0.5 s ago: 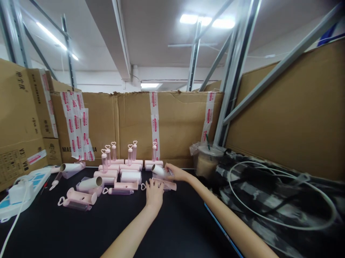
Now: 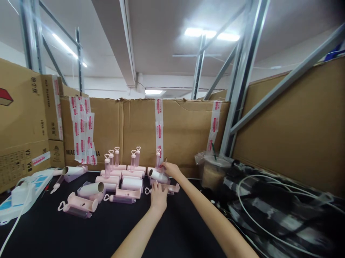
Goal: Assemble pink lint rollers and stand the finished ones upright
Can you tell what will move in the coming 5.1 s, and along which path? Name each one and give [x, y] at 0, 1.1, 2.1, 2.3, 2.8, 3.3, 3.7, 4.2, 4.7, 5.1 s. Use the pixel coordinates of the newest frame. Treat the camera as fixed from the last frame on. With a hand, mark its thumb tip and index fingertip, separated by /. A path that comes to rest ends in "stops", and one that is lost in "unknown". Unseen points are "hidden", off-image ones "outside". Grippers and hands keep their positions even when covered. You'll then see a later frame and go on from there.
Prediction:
pink roller frame: [156, 170] [142, 184] [126, 190] [124, 184] [129, 188] [143, 211] [145, 216] [147, 211] [141, 218] [140, 219]
heart-tipped roller handle: [158, 158] [139, 217] [112, 209] [116, 210] [129, 223] [156, 242] [160, 245] [168, 237] hidden hidden
white lint roll: hidden [144, 174] [129, 180] [123, 174] [129, 180] [139, 200] [139, 204] [140, 202] [134, 214] [133, 211]
clear purple cover: hidden [144, 172] [160, 201] [155, 207] [141, 218] [147, 217] stops
clear-handled screwdriver: hidden [153, 223] [153, 223] [153, 223] [153, 223] [193, 204] [179, 210] [180, 211] [172, 235] [166, 234]
left hand: [165, 194]/[165, 188] [138, 177]/[149, 184] [122, 180]/[124, 179] [120, 180]/[123, 177] [122, 183]/[128, 182] [132, 212]/[138, 195] [134, 223]/[138, 200] [136, 225]/[142, 192] [147, 195]/[149, 191] [148, 195]/[144, 193]
right hand: [162, 167]/[162, 164] [151, 203]/[144, 202] [164, 195]/[163, 179] [157, 210]/[157, 190] [153, 227]/[152, 205] [184, 194]/[174, 197] [168, 199]/[164, 209] [166, 197]/[158, 190] [159, 208]/[149, 197] [159, 213]/[146, 203]

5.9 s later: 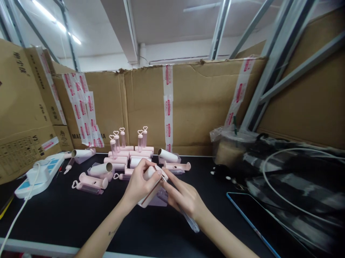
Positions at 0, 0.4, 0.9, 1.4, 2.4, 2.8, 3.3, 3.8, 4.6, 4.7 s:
pink roller frame: [153, 192] [152, 187] [185, 183] [188, 187] [188, 187] [188, 187] [188, 187] [175, 186] [173, 167] [169, 162]
heart-tipped roller handle: hidden [175, 210] [215, 211] [182, 217] [182, 217] [182, 217] [182, 217] [182, 214] [163, 196] [158, 184]
white lint roll: [147, 179] [144, 176] [140, 177] [145, 172] [134, 163] [143, 170] [129, 165] [156, 191] [146, 190] [146, 190]
clear-handled screwdriver: [183, 212] [185, 199] [211, 174] [192, 175] [164, 179] [167, 183] [162, 186] [181, 182] [201, 186] [211, 187]
pink end cap: hidden hidden hidden [152, 173] [156, 176] [143, 192] [143, 192] hidden hidden hidden
left hand: [160, 171]/[156, 168] [151, 159]/[151, 158] [141, 159]/[142, 159] [153, 178]/[154, 163] [141, 164]/[134, 151] [130, 158]/[133, 156] [124, 155]/[119, 149] [164, 206]/[165, 177] [172, 186]/[176, 176] [160, 179]/[164, 170]
right hand: [172, 189]/[159, 182] [175, 185]/[161, 178] [200, 170]/[195, 173] [184, 167]/[177, 162] [160, 180]/[158, 174] [159, 182]/[153, 168] [156, 186]/[153, 173] [178, 184]/[181, 181] [183, 177]/[181, 171] [190, 172]/[183, 166]

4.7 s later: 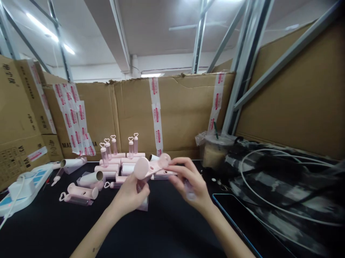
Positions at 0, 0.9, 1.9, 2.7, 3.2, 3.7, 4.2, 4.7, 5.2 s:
pink roller frame: [153, 166] [143, 183] hidden hidden hidden hidden [139, 212] [117, 201] [109, 204]
heart-tipped roller handle: [142, 188] hidden [131, 183] [137, 196] [135, 195] [126, 221] [128, 226] [111, 210] [107, 213]
white lint roll: [133, 196] [133, 196] [133, 196] [133, 196] [133, 196] [133, 196] [133, 196] [114, 187] [106, 190]
clear purple cover: [142, 204] [142, 204] [142, 204] [142, 204] [142, 204] [142, 204] [142, 204] [112, 194] [105, 196]
clear-handled screwdriver: [188, 188] [191, 186] [153, 192] [162, 191] [166, 189] stops
left hand: [147, 184]/[150, 175] [137, 187]/[141, 182] [135, 187]/[137, 176] [138, 201]/[146, 191] [135, 199]/[143, 192] [129, 224]/[136, 217] [132, 236]/[135, 224] [124, 209]/[121, 203] [119, 216]/[115, 205]
right hand: [171, 175]/[165, 170] [179, 169]/[169, 178] [148, 183]/[148, 184] [168, 204]/[162, 199] unknown

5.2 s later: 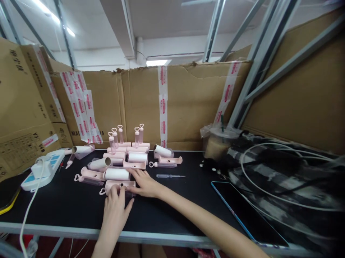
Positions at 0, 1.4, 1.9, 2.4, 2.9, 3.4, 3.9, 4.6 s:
pink roller frame: [121, 186] [116, 185] [115, 183] [116, 178] stops
heart-tipped roller handle: [118, 193] [113, 194] [113, 189] stops
clear-handled screwdriver: [170, 176] [170, 176] [170, 176] [170, 176] [170, 176] [170, 176] [174, 175] [187, 168]
pink roller frame: [137, 150] [141, 136] [161, 181] [151, 170] [156, 189] [133, 165] [150, 178] [152, 198]
heart-tipped roller handle: [137, 138] [151, 125] [163, 167] [155, 182] [141, 184] [127, 187] [149, 203] [172, 203]
white lint roll: hidden [139, 141] [160, 189] [149, 163] [165, 187] [135, 156] [153, 169] [143, 191]
clear purple cover: hidden [137, 144] [159, 192] [149, 161] [170, 188] [154, 175] [151, 173] [151, 173]
left hand: [128, 196]/[125, 187] [129, 194]/[121, 195] [128, 192]/[122, 197] [144, 162]/[159, 172] [158, 187]/[154, 185] [133, 160]/[134, 165] [134, 161]/[158, 176] [144, 168]/[160, 179]
right hand: [128, 189]/[126, 169] [143, 139]/[144, 136] [163, 186]/[164, 179] [153, 177]/[149, 170] [156, 176]/[157, 155] [165, 178]/[162, 166] [172, 176]/[170, 173] [179, 167]/[177, 168]

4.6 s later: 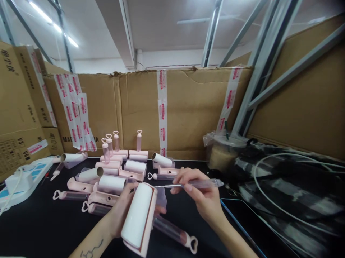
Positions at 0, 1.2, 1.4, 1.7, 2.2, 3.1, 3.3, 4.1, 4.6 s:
clear-handled screwdriver: [193, 185] [176, 218] [167, 231] [170, 233] [183, 237] [187, 173] [187, 166] [173, 173] [153, 174]
pink roller frame: [148, 222] [146, 223] [142, 224] [143, 224] [143, 216] [165, 215] [178, 192] [165, 206] [165, 206]
heart-tipped roller handle: [175, 233] [170, 234] [161, 232] hidden hidden [203, 237] [213, 220] [197, 219] [197, 219]
white lint roll: [137, 214] [136, 220] [134, 220] [135, 219] [132, 213] [128, 195] [125, 185] [135, 175] [131, 176]
left hand: [140, 182]/[159, 196] [143, 187]/[150, 194] [144, 189]/[143, 197] [145, 188]/[141, 196] [138, 182]/[136, 187] [126, 170]/[126, 174] [118, 164]/[120, 163] [139, 179]/[145, 168] [137, 181]/[145, 171]
right hand: [183, 183]/[181, 184] [163, 214]/[154, 208] [162, 221]/[149, 213] [159, 218]/[147, 207] [165, 213]/[156, 208] [168, 180]/[161, 179] [181, 166]/[183, 177] [163, 171]/[160, 166] [147, 177]/[147, 175]

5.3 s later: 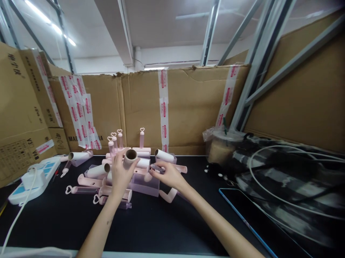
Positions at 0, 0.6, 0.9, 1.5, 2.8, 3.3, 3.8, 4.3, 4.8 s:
clear-handled screwdriver: [158, 169] [162, 165] [163, 165] [180, 161] [198, 157] [198, 171] [190, 172] [170, 192] [177, 187]
pink roller frame: [170, 195] [170, 195] [170, 195] [170, 195] [164, 182] [174, 193] [169, 187] [167, 184] [171, 185]
heart-tipped roller handle: [200, 205] [200, 205] [200, 205] [200, 205] [154, 192] hidden hidden hidden hidden
white lint roll: [129, 159] [139, 161] [141, 162] [152, 184] [144, 180] stops
pink end cap: [148, 177] [142, 186] [142, 186] hidden hidden hidden hidden hidden hidden
left hand: [137, 159]/[130, 149] [130, 155]/[127, 150] [133, 157]/[129, 151] [157, 189]/[163, 175] [168, 214]/[168, 176] [171, 194]/[166, 198] [167, 188]/[162, 192] [156, 187]/[158, 182] [160, 174]/[158, 176]
right hand: [153, 171]/[152, 168] [154, 166]/[150, 161] [155, 168]/[151, 163] [175, 162]/[175, 166] [189, 155]/[182, 161] [190, 159]/[185, 178] [178, 173]/[174, 169] [162, 190]/[165, 184] [162, 182]/[166, 175]

